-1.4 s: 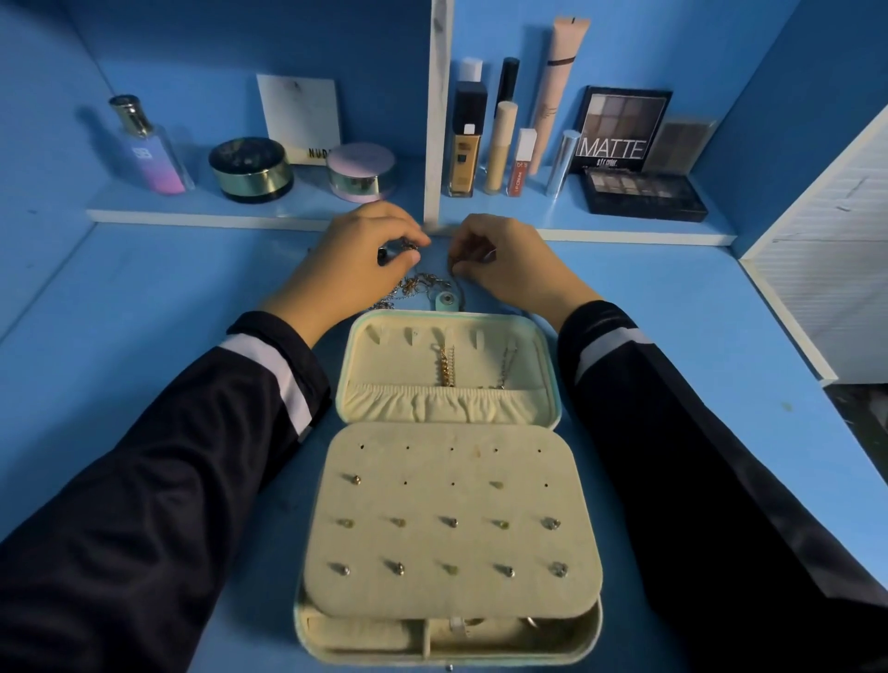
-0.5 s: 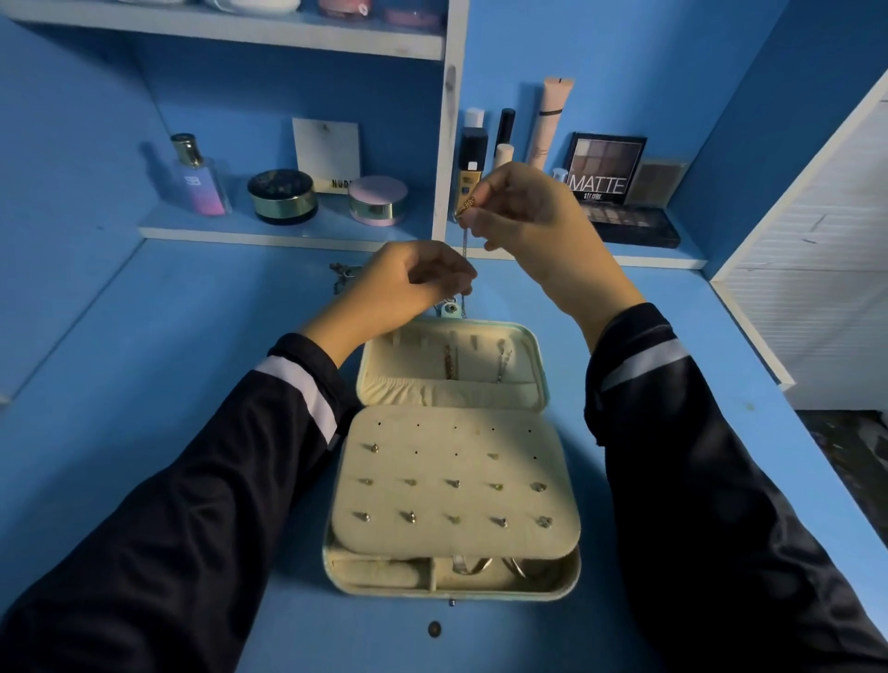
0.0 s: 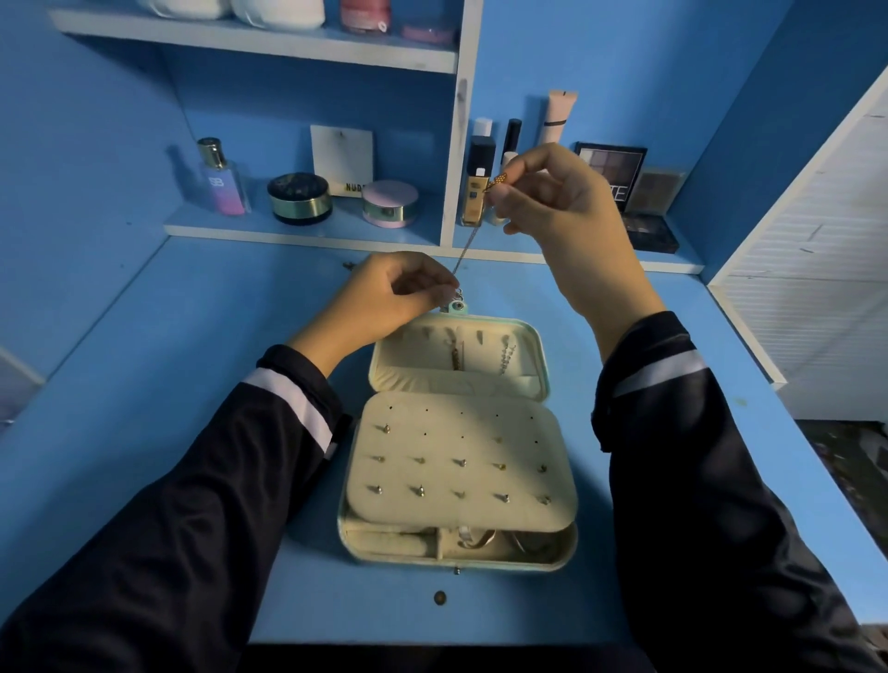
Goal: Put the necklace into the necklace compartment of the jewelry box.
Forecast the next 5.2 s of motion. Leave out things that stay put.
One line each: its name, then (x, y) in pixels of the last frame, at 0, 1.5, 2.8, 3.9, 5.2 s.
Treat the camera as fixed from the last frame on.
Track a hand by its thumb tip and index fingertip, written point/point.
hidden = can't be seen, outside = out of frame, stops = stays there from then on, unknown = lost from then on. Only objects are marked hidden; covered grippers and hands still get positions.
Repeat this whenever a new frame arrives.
gold pendant necklace: (473, 233) (460, 303) (486, 248) (434, 349) (439, 355)
left hand: (453, 293)/(456, 285) (388, 250)/(395, 242) (377, 247)/(381, 241) (416, 271)/(423, 265) (405, 323)/(419, 320)
right hand: (495, 193)/(506, 191) (473, 274)/(478, 268) (537, 209)/(544, 202) (428, 314)/(436, 298) (469, 321)/(449, 322)

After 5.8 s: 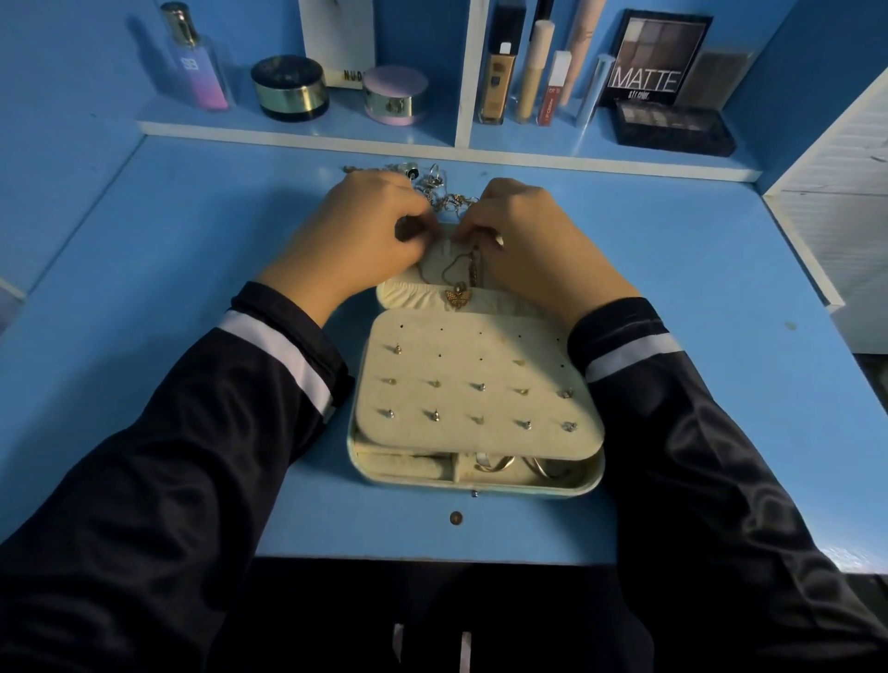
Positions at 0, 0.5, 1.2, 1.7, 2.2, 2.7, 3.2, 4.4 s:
gold pendant necklace: (454, 272) (451, 272) (452, 272) (452, 272) (453, 277) (451, 287) (468, 243) (473, 190)
left hand: (427, 233)/(435, 229) (419, 235)/(434, 229) (415, 226)/(437, 222) (409, 227)/(423, 228) (426, 259)/(441, 251) (425, 267)/(448, 253) (450, 246)/(462, 225) (429, 239)/(437, 226)
right hand: (488, 227)/(460, 234) (489, 231)/(460, 241) (489, 227)/(460, 231) (487, 231)/(459, 245) (479, 260)/(463, 255) (460, 301)/(447, 285) (476, 218)/(477, 208) (516, 149)/(517, 138)

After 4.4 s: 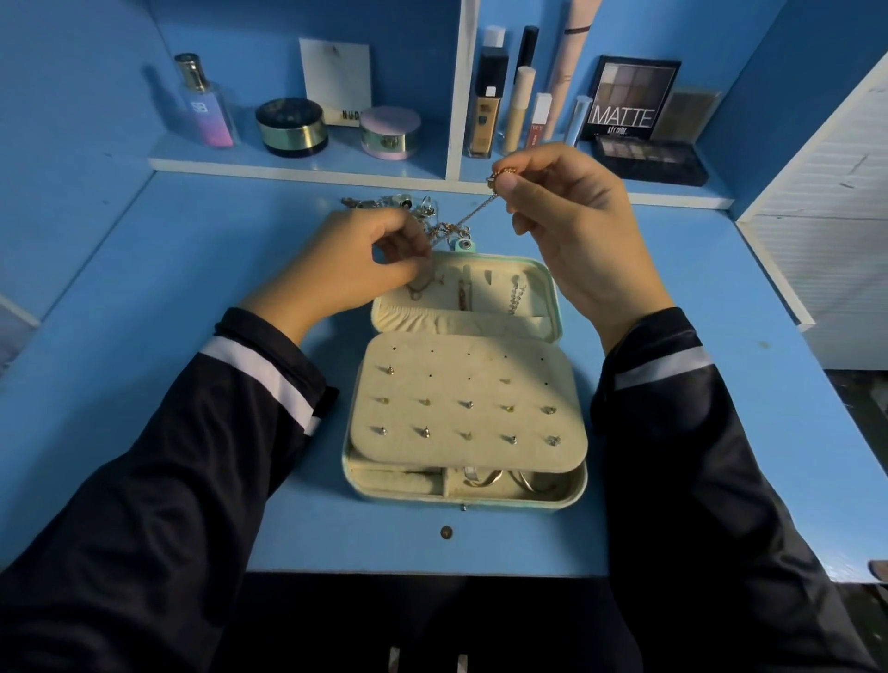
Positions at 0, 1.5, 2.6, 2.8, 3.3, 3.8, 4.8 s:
gold pendant necklace: (461, 222) (444, 288) (440, 278) (442, 276) (430, 297) stops
left hand: (421, 266)/(428, 254) (404, 271)/(414, 264) (421, 295)/(436, 283) (429, 301)/(441, 286) (411, 277)/(428, 267) (421, 295)/(431, 297) (428, 299)/(434, 298)
right hand: (498, 186)/(498, 177) (456, 245)/(457, 235) (451, 249)/(450, 244) (452, 251)/(452, 243) (438, 292)/(433, 287) (457, 291)/(452, 290) (450, 291)/(443, 291)

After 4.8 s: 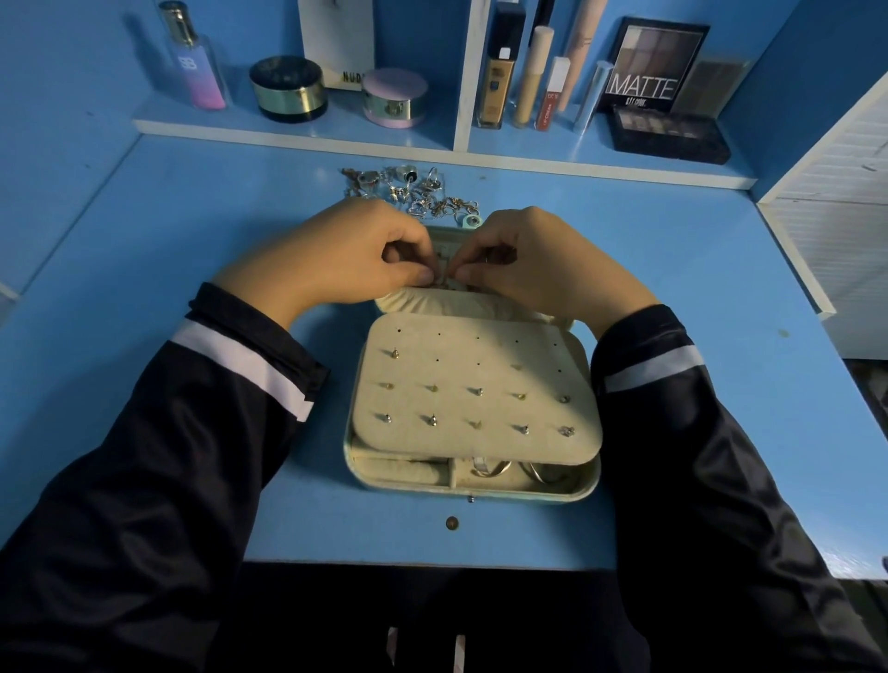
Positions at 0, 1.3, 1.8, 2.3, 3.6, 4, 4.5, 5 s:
thin silver chain necklace: (455, 207) (455, 207) (455, 207) (463, 201) (468, 159) (483, 153) (485, 170) (480, 205)
left hand: (435, 278)/(442, 277) (431, 285)/(435, 290) (431, 235)/(443, 225) (431, 206)/(442, 201) (470, 182)/(473, 161) (470, 184)/(476, 180) (440, 192)/(448, 185) (437, 174)/(445, 168)
right hand: (458, 270)/(450, 270) (454, 289)/(450, 292) (498, 220)/(487, 211) (478, 199)/(472, 192) (470, 123)/(472, 128) (492, 123)/(495, 125) (526, 158)/(527, 160) (508, 202)/(505, 204)

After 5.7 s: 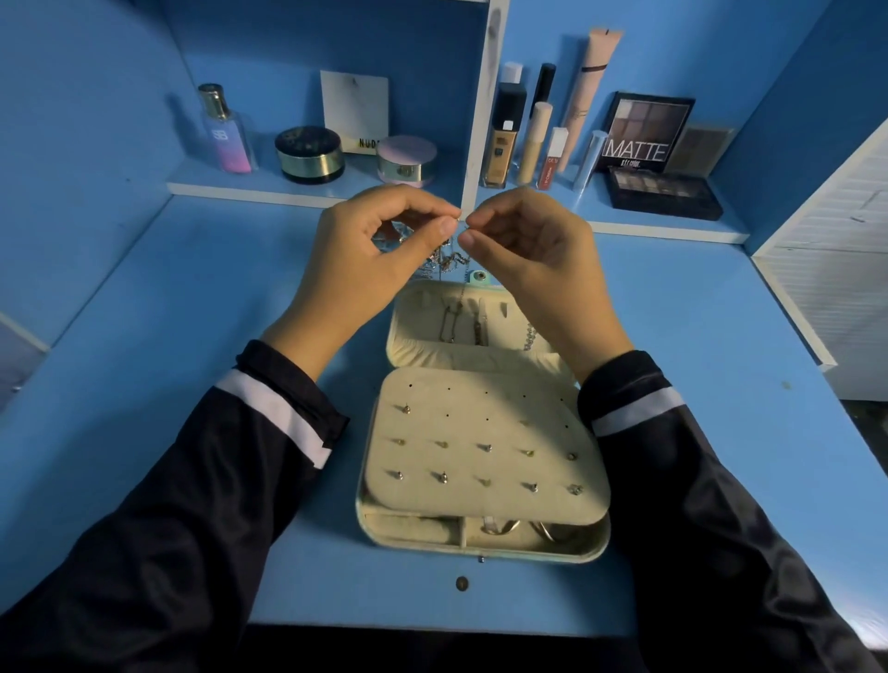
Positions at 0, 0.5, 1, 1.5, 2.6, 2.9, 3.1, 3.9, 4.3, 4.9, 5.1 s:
thin silver chain necklace: (457, 250) (480, 256) (443, 299) (434, 318) (432, 324) (433, 324) (432, 325) (433, 322) (429, 321) (429, 315) (437, 304)
left hand: (450, 218)/(454, 210) (436, 247)/(440, 239) (410, 292)/(415, 280) (406, 278)/(412, 276) (408, 273)/(415, 273) (408, 277)/(416, 280) (409, 282)/(418, 284) (422, 307)/(436, 304) (422, 303)/(439, 293) (424, 301)/(439, 289) (442, 296)/(451, 273)
right hand: (466, 238)/(474, 231) (487, 224)/(488, 228) (475, 284)/(475, 278) (463, 278)/(458, 277) (468, 272)/(466, 272) (467, 282)/(461, 279) (460, 288)/(458, 287) (459, 330)/(454, 324) (437, 332)/(433, 325) (453, 300)/(451, 306) (455, 272)/(454, 278)

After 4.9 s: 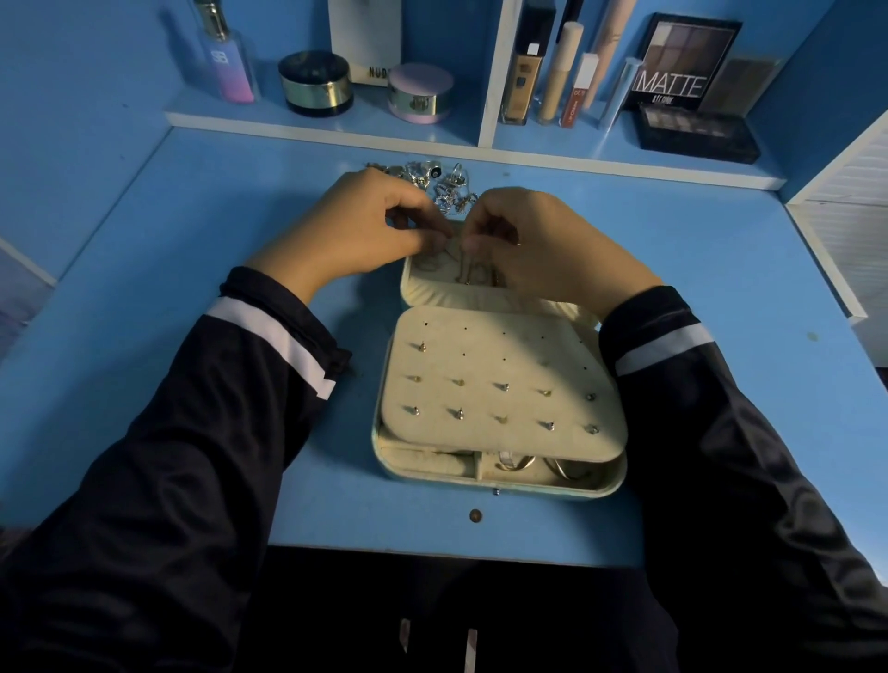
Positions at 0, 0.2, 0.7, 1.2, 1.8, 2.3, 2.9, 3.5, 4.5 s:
thin silver chain necklace: (444, 255) (452, 243) (466, 222) (462, 232) (438, 260) (442, 270) stops
left hand: (439, 241)/(454, 228) (459, 234)/(469, 211) (464, 252)/(477, 239) (443, 271)/(457, 260) (428, 256)/(439, 248) (428, 262)/(442, 261) (434, 265)/(440, 267) stops
right hand: (470, 240)/(467, 245) (473, 209)/(472, 214) (481, 193)/(484, 198) (481, 203)/(482, 205) (450, 258)/(445, 252) (458, 264)/(450, 261) (458, 272)/(446, 274) stops

